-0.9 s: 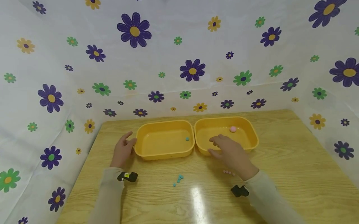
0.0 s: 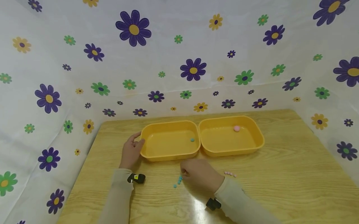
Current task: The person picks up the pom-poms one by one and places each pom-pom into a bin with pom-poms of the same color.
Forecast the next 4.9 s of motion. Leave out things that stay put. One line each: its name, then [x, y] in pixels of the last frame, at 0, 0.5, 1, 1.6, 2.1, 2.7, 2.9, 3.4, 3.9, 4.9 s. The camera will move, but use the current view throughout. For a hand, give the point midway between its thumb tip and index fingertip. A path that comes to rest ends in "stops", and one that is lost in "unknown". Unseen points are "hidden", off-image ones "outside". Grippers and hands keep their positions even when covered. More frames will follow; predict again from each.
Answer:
right hand: [186, 172] [182, 176] [184, 174] [184, 174] [186, 165] [191, 153] [194, 151] [194, 145] [192, 142] [183, 135]

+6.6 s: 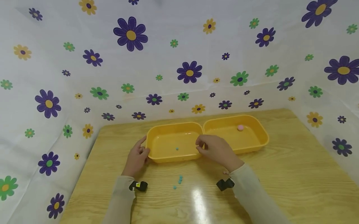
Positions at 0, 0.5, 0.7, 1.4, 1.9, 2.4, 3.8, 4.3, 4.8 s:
small blue pom-pom: [174, 187] [174, 187] [174, 187] [174, 187] [174, 185] [194, 156] [200, 132] [195, 133] [196, 134]
right hand: [198, 147] [197, 149] [195, 152] [177, 185] [177, 183] [194, 158] [201, 132] [195, 133] [196, 134]

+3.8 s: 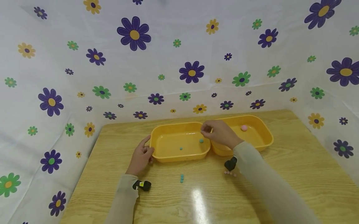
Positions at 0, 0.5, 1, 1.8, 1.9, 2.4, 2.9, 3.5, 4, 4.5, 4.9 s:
right hand: [202, 132] [196, 133] [197, 134] [203, 136] [205, 138] [209, 145] [210, 148] [210, 150] [208, 152] [197, 162] [187, 173]

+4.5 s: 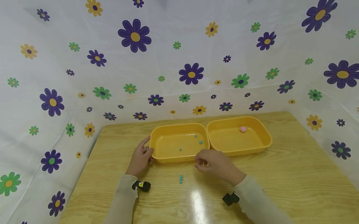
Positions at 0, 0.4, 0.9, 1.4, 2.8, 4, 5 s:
small blue pom-pom: [181, 182] [181, 182] [181, 182] [181, 181] [205, 150] [210, 146] [207, 148]
right hand: [196, 162] [186, 173] [182, 180] [182, 180] [205, 151] [210, 147] [208, 149]

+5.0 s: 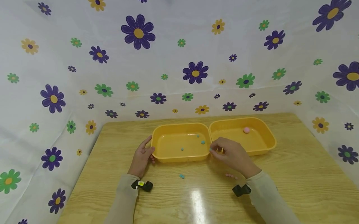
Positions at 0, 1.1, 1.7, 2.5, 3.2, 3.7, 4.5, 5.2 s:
small blue pom-pom: [210, 149] [209, 150] [209, 150] [207, 147] [196, 135] [194, 138] [203, 138] [203, 138]
right hand: [211, 150] [209, 150] [209, 150] [208, 147] [197, 136] [195, 138] [204, 133] [207, 145]

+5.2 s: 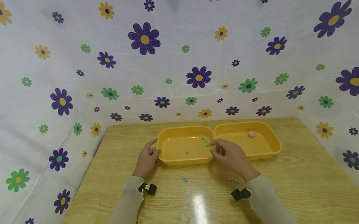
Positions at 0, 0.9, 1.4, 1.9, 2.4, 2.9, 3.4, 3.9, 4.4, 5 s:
small blue pom-pom: [186, 180] [186, 180] [186, 180] [186, 180] [187, 181] [191, 181] [192, 179] [198, 165] [206, 156] [211, 149]
right hand: [210, 148] [207, 152] [198, 164] [189, 177] [187, 180] [191, 181] [192, 178] [198, 165] [206, 156] [211, 150]

